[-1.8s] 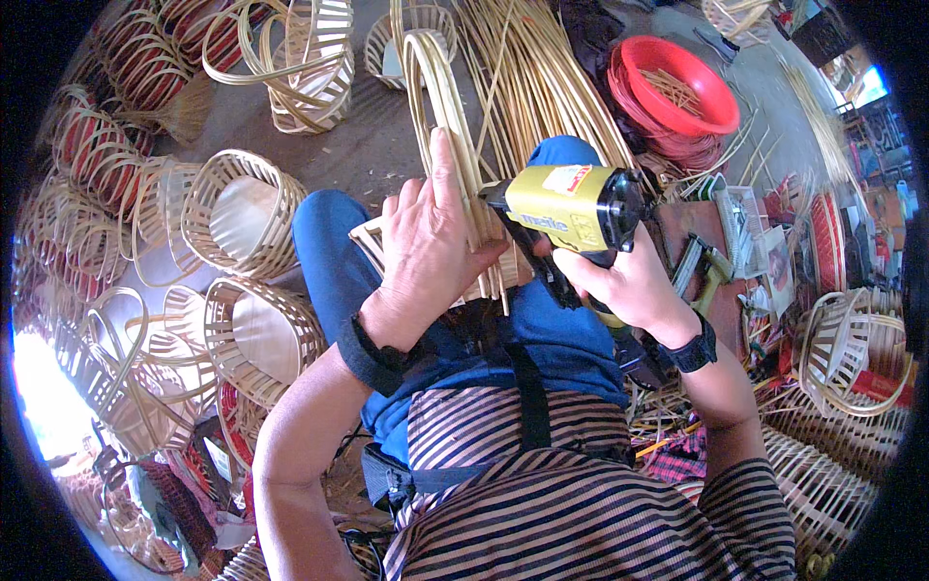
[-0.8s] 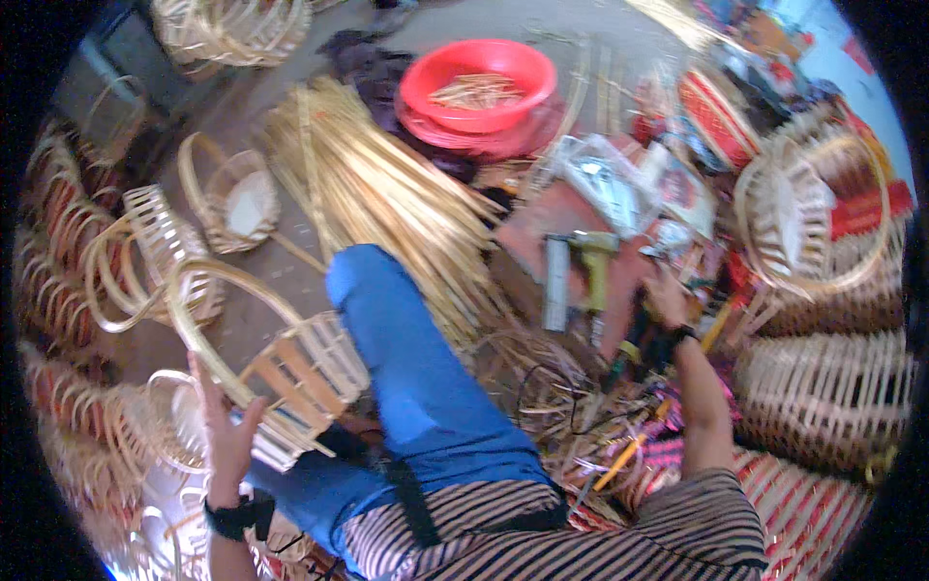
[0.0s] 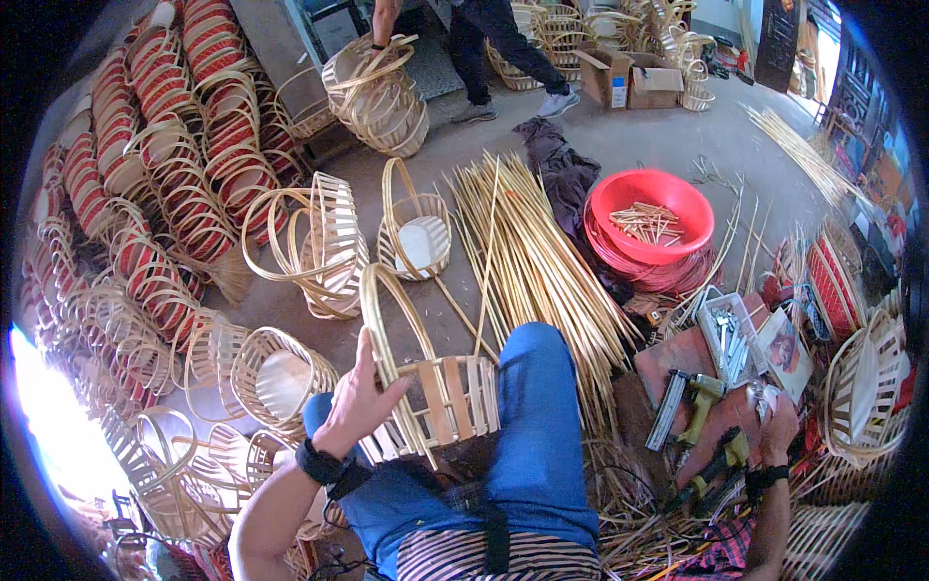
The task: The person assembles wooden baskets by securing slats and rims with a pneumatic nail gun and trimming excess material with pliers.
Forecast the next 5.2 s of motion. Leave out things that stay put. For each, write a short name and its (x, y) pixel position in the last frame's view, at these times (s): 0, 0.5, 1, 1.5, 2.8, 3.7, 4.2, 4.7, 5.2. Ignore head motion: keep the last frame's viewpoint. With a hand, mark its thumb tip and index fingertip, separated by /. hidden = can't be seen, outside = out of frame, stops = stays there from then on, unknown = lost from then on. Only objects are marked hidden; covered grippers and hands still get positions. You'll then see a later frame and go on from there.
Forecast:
slatted basket with multi-strip handle: (433, 402) (444, 387) (462, 374) (461, 375) (332, 401) (307, 373) (331, 319) (352, 221) (287, 222)
white-handled cutting pliers: (761, 399) (557, 457) (554, 422) (521, 396) (461, 410) (672, 404) (741, 384) hidden hidden
left hand: (411, 374)/(368, 315) (444, 335)/(404, 283) (473, 320)/(430, 264) (475, 308)/(429, 266) (256, 437)/(270, 432) (235, 395)/(247, 386) (250, 318)/(260, 309) (266, 255)/(282, 256) (279, 255)/(297, 264)
right hand: (777, 390)/(782, 384) (582, 459)/(569, 449) (568, 441)/(568, 406) (541, 414)/(539, 388) (482, 405)/(458, 425) (671, 413)/(687, 405) (725, 383)/(755, 370) (595, 422)/(594, 404) (620, 435)/(627, 426)

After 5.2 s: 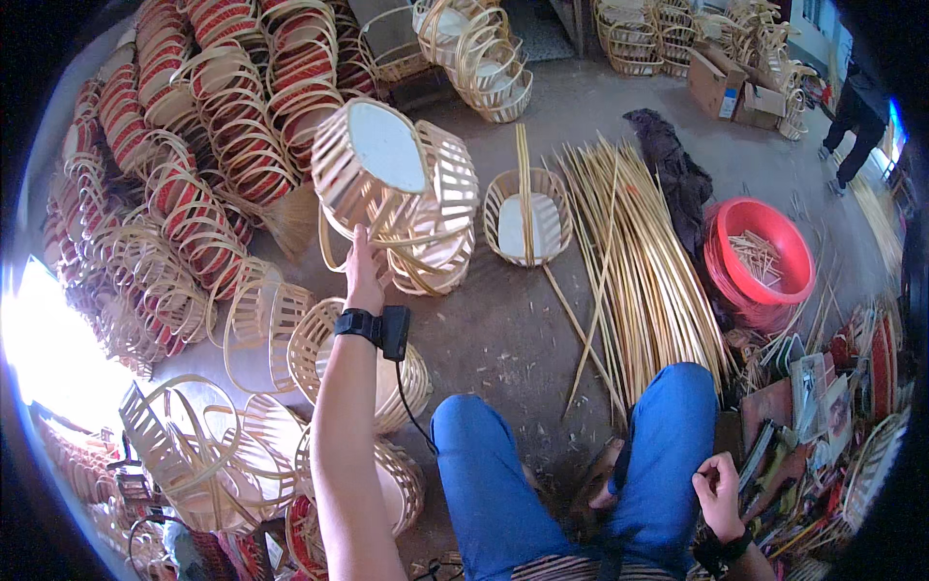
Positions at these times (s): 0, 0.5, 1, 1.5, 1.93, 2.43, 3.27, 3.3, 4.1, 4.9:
slatted basket with multi-strip handle: (370, 171) (418, 188) stops
long bamboo strip: hidden hidden hidden (661, 311) (668, 320) (620, 257) (513, 332) (513, 333) (543, 318) (700, 188)
left hand: (364, 212)/(380, 224) (446, 404)/(459, 414) (374, 402)/(387, 414) (384, 399)/(397, 412) (425, 395)/(431, 401) (492, 320)/(488, 295) (447, 357)/(425, 363) (454, 362)/(432, 369) (485, 370)/(478, 338) (358, 362)/(349, 366)
right hand: (702, 467)/(711, 460) (677, 445)/(679, 440) (652, 431)/(664, 419) (682, 395)/(689, 379) (705, 432)/(711, 432) (730, 440)/(734, 440) (662, 339)/(678, 343) (662, 343)/(676, 348) (690, 339)/(689, 352) (763, 354)/(756, 369)

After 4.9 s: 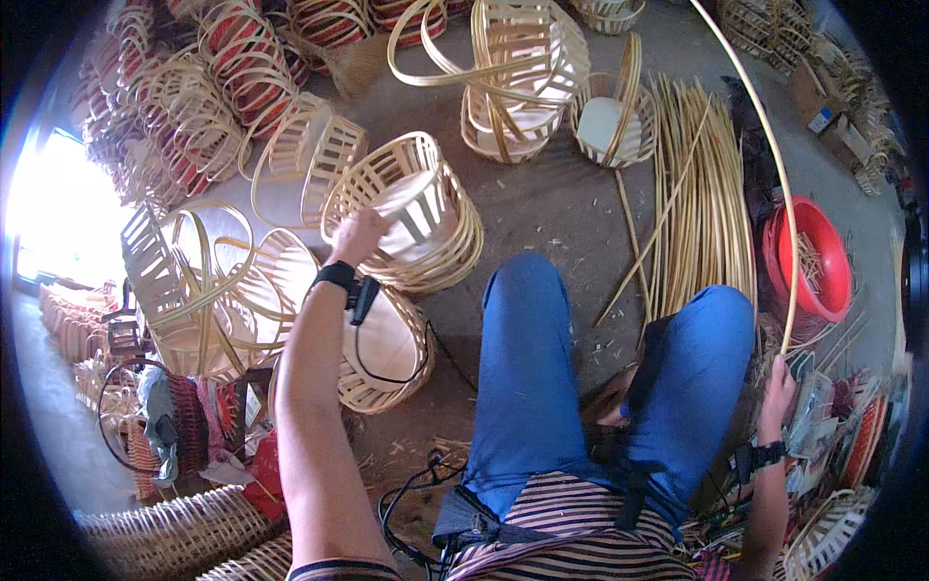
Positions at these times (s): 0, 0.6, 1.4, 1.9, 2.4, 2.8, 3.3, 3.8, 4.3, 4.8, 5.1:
yellow pneumatic nail gun: (758, 490) (758, 490) (758, 490) (758, 490) (743, 482) (766, 458) (686, 460) (685, 453) (695, 442) (732, 396) (725, 390)
long bamboo strip: (778, 167) (640, 117) (530, 95) (532, 69) (567, 85) (598, 160) (646, 189) (663, 196) (656, 183) (655, 195) (664, 189)
oval slatted basket: (395, 200) (623, 255) (634, 300) (665, 335) (676, 339) (650, 344) (641, 345) (645, 345) (642, 342) (637, 368) (636, 367)
left hand: (401, 208)/(389, 212) (604, 193)/(578, 182) (604, 224)/(590, 171) (598, 312)/(621, 213) (609, 326)/(657, 236) (630, 332)/(673, 239) (656, 343)/(705, 252) (663, 348)/(713, 256) (658, 344)/(703, 235) (652, 351)/(684, 244) (654, 344)/(693, 248)
right hand: (786, 345)/(776, 357) (678, 345)/(675, 323) (562, 336)/(549, 353) (720, 412)/(721, 419) (731, 466)/(753, 485) (761, 457)/(763, 448) (664, 468)/(675, 437) (668, 463)/(673, 442) (679, 460)/(684, 431) (712, 418)/(720, 381) (709, 415)/(715, 376)

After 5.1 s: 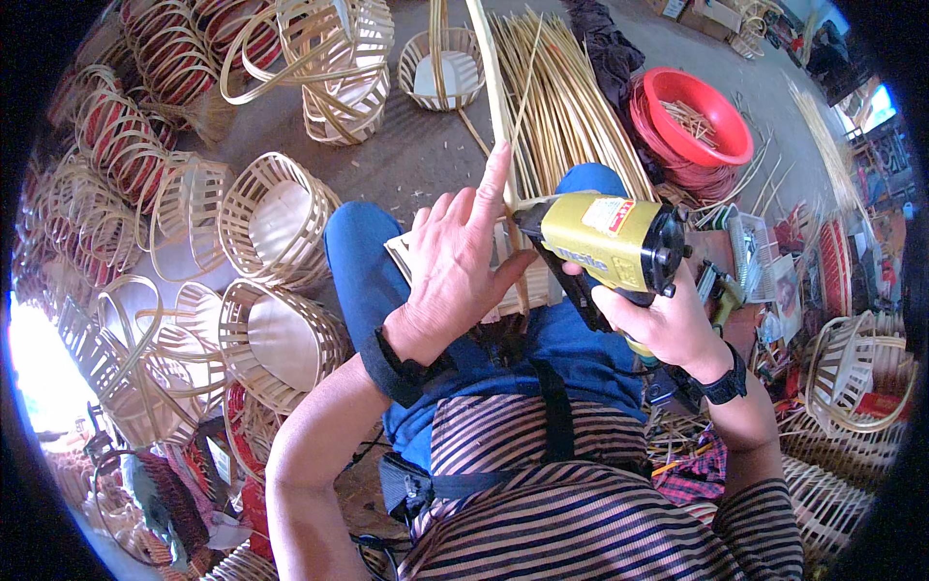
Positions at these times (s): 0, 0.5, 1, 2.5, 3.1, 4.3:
yellow pneumatic nail gun: (607, 250) (589, 228) (719, 312) hidden (727, 368) (727, 368)
long bamboo strip: (496, 105) (488, 103) (459, 100) (144, 180) (156, 86) (498, 93)
oval slatted basket: (486, 261) (475, 256) (486, 244) (485, 224) (471, 243) (506, 213)
left hand: (529, 244)/(508, 131) (523, 236)/(501, 124) (509, 229)/(464, 118) (203, 191)/(248, 205) (214, 161)/(267, 199) (251, 179)/(252, 208)
right hand: (611, 286)/(598, 245) (595, 256)/(579, 226) (719, 336)/(735, 312) (517, 305)/(521, 278) unknown

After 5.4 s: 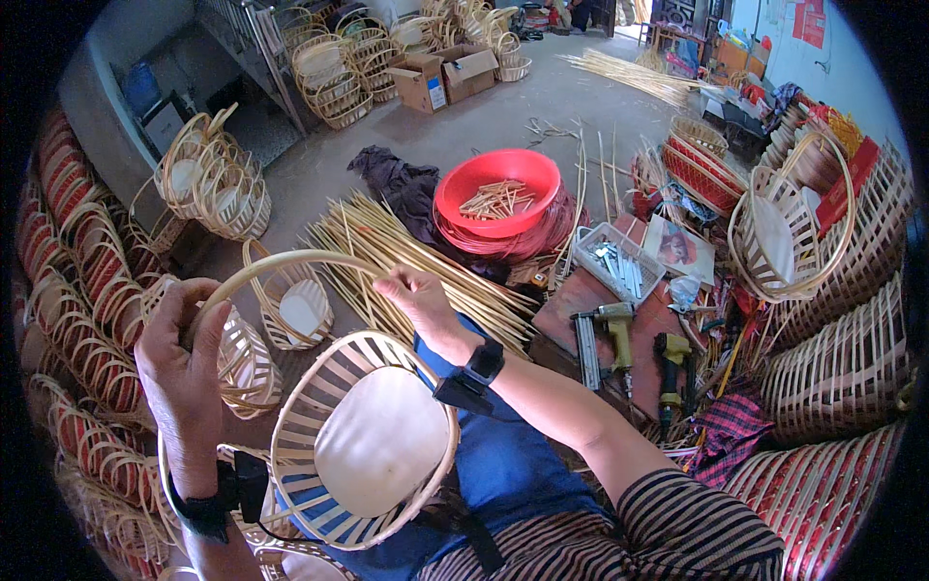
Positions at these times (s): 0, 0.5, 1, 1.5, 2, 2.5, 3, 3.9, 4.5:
yellow pneumatic nail gun: (671, 369) (671, 369) (671, 369) (671, 369) (671, 369) (671, 369) (671, 369) (679, 349) (701, 329)
long bamboo strip: (254, 269) (220, 323) (219, 380) (217, 385) (278, 347) (299, 359) (301, 358) (309, 359) (308, 352)
oval slatted basket: (366, 439) (374, 434) (364, 438) (359, 437) (389, 463) (385, 446) (391, 451) (392, 450) (395, 442)
left hand: (224, 293)/(221, 287) (368, 356)/(359, 332) (425, 339)/(427, 337) (363, 400)/(369, 396) (371, 431)/(388, 421) (398, 437)/(358, 379) (393, 436)/(378, 384) (396, 443)/(373, 376) (392, 426)/(370, 363)
right hand: (385, 266)/(403, 289) (411, 284)/(411, 307) (411, 315)/(399, 314) (416, 387)/(404, 397) (404, 481)/(412, 497) (398, 456)/(410, 478) (409, 463)/(411, 480) (638, 354)/(645, 348) (695, 333)/(700, 325)

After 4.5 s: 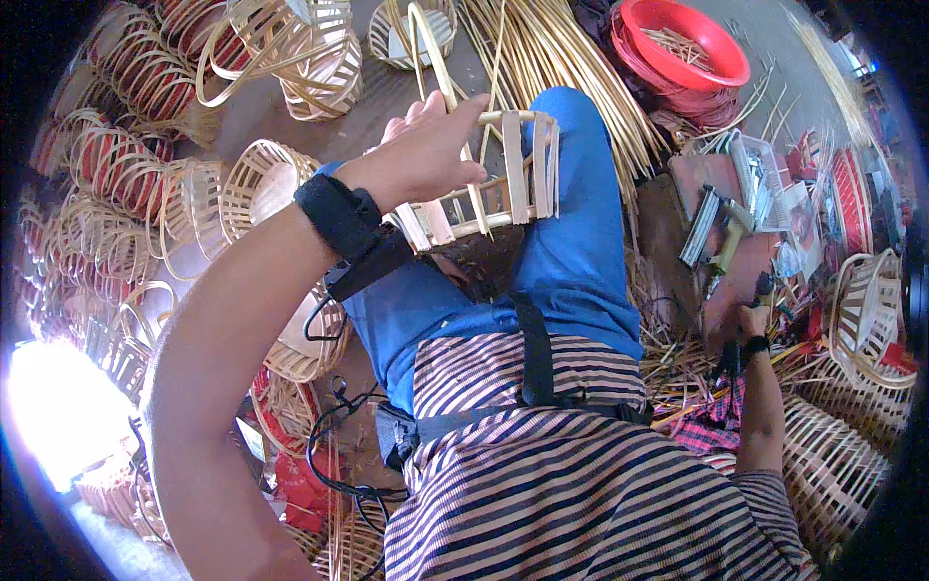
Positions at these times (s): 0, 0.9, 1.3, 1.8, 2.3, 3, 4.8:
yellow pneumatic nail gun: (759, 295) (587, 258) (575, 249) (576, 256) (611, 205) (554, 166) hidden
long bamboo strip: (430, 44) (453, 38) (458, 32) (462, 36) (437, 19) (441, 20) outside
oval slatted basket: (476, 180) (494, 178) (500, 176) (501, 176) (476, 184) (463, 206) (441, 175)
left hand: (483, 161)/(496, 85) (506, 162)/(511, 88) (511, 159)/(514, 89) (514, 159)/(518, 85) (498, 173)/(453, 120) (510, 187)/(467, 152) (540, 179)/(535, 131)
right hand: (751, 293)/(759, 291) (600, 289)/(596, 271) (596, 274)/(585, 252) (595, 277)/(584, 255) (622, 241)/(615, 196) (590, 195)/(572, 158) outside

